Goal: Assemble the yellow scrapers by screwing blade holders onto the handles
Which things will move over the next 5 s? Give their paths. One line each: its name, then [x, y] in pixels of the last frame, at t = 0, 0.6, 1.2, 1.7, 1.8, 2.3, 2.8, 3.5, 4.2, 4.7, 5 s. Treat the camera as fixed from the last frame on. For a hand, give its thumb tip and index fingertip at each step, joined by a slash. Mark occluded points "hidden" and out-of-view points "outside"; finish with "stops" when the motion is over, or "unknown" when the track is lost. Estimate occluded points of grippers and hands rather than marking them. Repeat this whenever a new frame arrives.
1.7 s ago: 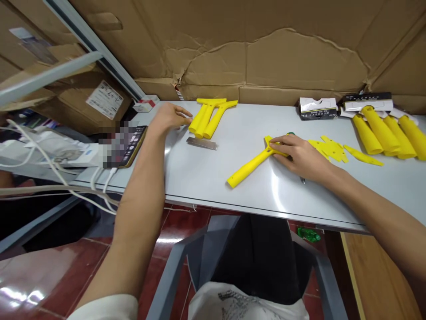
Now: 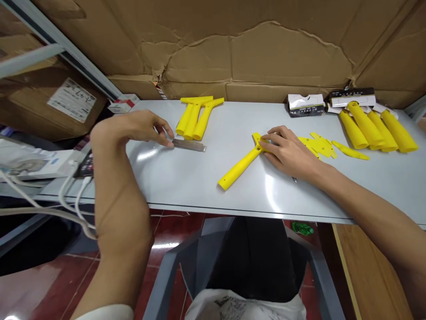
yellow scraper handle: [242, 165] [242, 165] [242, 165] [242, 165] [242, 165] [242, 165] [242, 165] [235, 156] [239, 158] [240, 157] [239, 154]
metal scraper blade: [189, 145] [192, 136] [259, 138] [265, 139] [264, 142] [261, 149] [267, 142] [280, 150] [273, 150] stops
left hand: [171, 149]/[169, 138] [184, 128]/[171, 124] [250, 138]/[247, 131] [252, 144]/[253, 143] [247, 140]/[251, 139] [238, 146]/[235, 153] [248, 142]/[239, 150] [240, 160]/[250, 145] [245, 162]/[264, 152] [245, 158]/[270, 153] [247, 155]/[277, 149]
right hand: [265, 152]/[256, 146] [263, 152]/[256, 138] [269, 141]/[268, 141] [271, 139]/[277, 139] [274, 144]/[273, 145] [283, 151]/[283, 167] [276, 145]/[280, 146] [275, 133]/[282, 127] [267, 141]/[273, 134] [266, 140]/[277, 150] [268, 135]/[280, 146]

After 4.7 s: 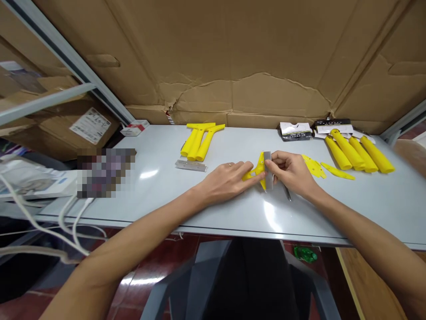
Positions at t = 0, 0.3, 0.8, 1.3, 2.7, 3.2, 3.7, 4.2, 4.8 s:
yellow scraper handle: [238, 178] [237, 175] [235, 169] [230, 170] [228, 174] stops
metal scraper blade: [269, 172] [270, 169] [264, 158] [258, 165] [255, 174] [257, 175] [257, 177] [254, 177] hidden
yellow blade holder plate: [337, 172] [337, 172] [337, 172] [337, 172] [337, 174] [329, 135] [254, 164] [253, 169] [251, 173]
left hand: [243, 178]/[266, 174] [245, 176]/[271, 171] [237, 169]/[267, 161] [236, 172]/[256, 166] [240, 177]/[253, 175] [242, 177]/[253, 176] [244, 177]/[253, 174] [242, 176]/[250, 174] [242, 174]/[245, 170]
right hand: [261, 163]/[272, 171] [263, 158]/[274, 168] [260, 173]/[265, 166] [280, 147]/[279, 138] [328, 165]/[322, 161] [313, 137]/[315, 135] [262, 173]/[258, 172] [257, 182]/[254, 180] [254, 187]/[253, 183]

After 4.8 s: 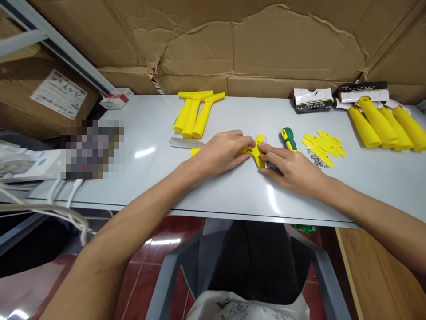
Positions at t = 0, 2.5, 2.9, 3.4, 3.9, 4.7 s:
yellow scraper handle: [230, 152] [238, 148] [242, 154] [241, 152] [240, 153] [245, 149]
yellow blade holder plate: [260, 151] [266, 147] [273, 151] [271, 146] [270, 146] [276, 148]
left hand: [249, 152]/[251, 148] [263, 147]/[266, 143] [270, 153]/[268, 144] [268, 151]/[268, 147] [272, 149]/[266, 147] [276, 149]/[266, 147]

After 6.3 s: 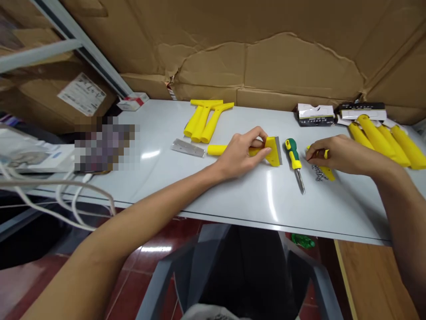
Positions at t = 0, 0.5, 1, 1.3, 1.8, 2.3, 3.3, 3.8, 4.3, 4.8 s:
yellow scraper handle: [244, 151] [255, 157] [242, 149] [241, 150] [236, 149] [238, 147] [252, 160] [251, 159] [253, 158] [251, 156]
metal scraper blade: [278, 151] [288, 168] [289, 159] [291, 166] [292, 156] [287, 147] [283, 150] [283, 156] [285, 160] [284, 160]
yellow blade holder plate: [272, 152] [283, 165] [281, 160] [284, 161] [282, 157] [279, 148] [281, 162] stops
small screw: [309, 160] [287, 155] [294, 149] [281, 166] [279, 164] [277, 152] hidden hidden hidden hidden
left hand: [273, 150]/[268, 147] [281, 169]/[279, 163] [271, 166]/[268, 170] [271, 170]/[266, 176] [269, 168]/[265, 175] [270, 156]/[263, 160] [283, 158]/[267, 156] [284, 160]/[267, 157] [284, 162]/[272, 158] [280, 158]/[274, 157]
right hand: [315, 160]/[310, 162] [292, 151]/[291, 155] [294, 150]/[293, 148] [288, 161]/[289, 160] [296, 151]/[297, 149] [298, 143]/[301, 141] [287, 157]/[290, 160] [287, 160]/[287, 162] [288, 163]/[288, 168] [285, 163]/[286, 169]

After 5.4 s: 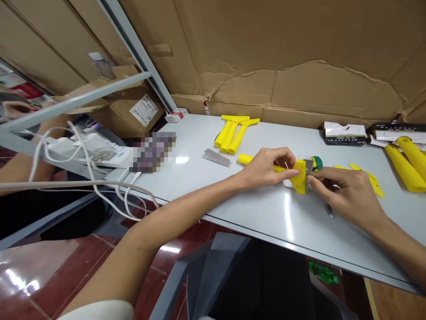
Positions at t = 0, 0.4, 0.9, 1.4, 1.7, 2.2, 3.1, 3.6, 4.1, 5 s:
yellow scraper handle: [272, 167] [274, 163] [272, 163] [276, 166] [277, 163] [279, 166] [288, 163] [282, 161] [274, 155] [260, 165]
metal scraper blade: [309, 172] [320, 163] [309, 189] [314, 197] [314, 197] [314, 197] [314, 197] [314, 197] [314, 197] [306, 188]
yellow blade holder plate: [300, 176] [300, 170] [296, 170] [299, 180] [301, 176] [300, 181] [309, 175] [303, 179] [301, 188] [292, 195]
left hand: [303, 174]/[292, 168] [297, 167]/[290, 163] [291, 163]/[295, 155] [299, 168]/[309, 159] [300, 167]/[310, 156] [305, 168]/[305, 160] [301, 197]/[322, 145] [288, 171]/[321, 156] [293, 154]/[285, 156] [286, 170]/[275, 174]
right hand: [309, 177]/[310, 187] [323, 166]/[323, 176] [306, 173]/[303, 172] [303, 179]/[298, 185] [304, 176]/[308, 191] [303, 179]/[308, 191] [312, 169]/[309, 176] [310, 171]/[316, 173] [306, 178]/[293, 170] [306, 177]/[298, 179]

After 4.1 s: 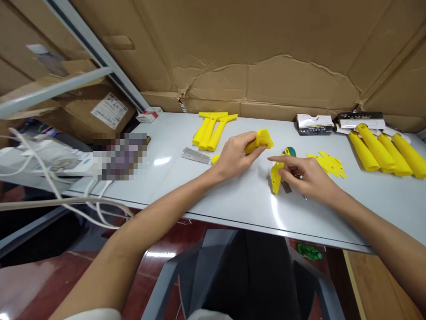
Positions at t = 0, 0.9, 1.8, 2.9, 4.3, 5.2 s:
yellow scraper handle: [245, 148] [235, 159] [235, 160] [235, 159] [230, 157] [230, 157]
metal scraper blade: [286, 186] [281, 177] [283, 163] [289, 162] [282, 163] [281, 162]
yellow blade holder plate: [276, 177] [268, 185] stops
white charging cable: [59, 196] [59, 196] [59, 196] [59, 196] [33, 176] [42, 186]
left hand: [265, 147]/[260, 149] [262, 163]/[252, 166] [262, 166]/[254, 169] [259, 160]/[251, 160] [105, 142]/[95, 130] unknown
right hand: [279, 167]/[269, 161] [281, 167]/[276, 169] [287, 165]/[285, 167] [283, 157]/[292, 161] [280, 162]/[285, 165] [279, 162]/[283, 166]

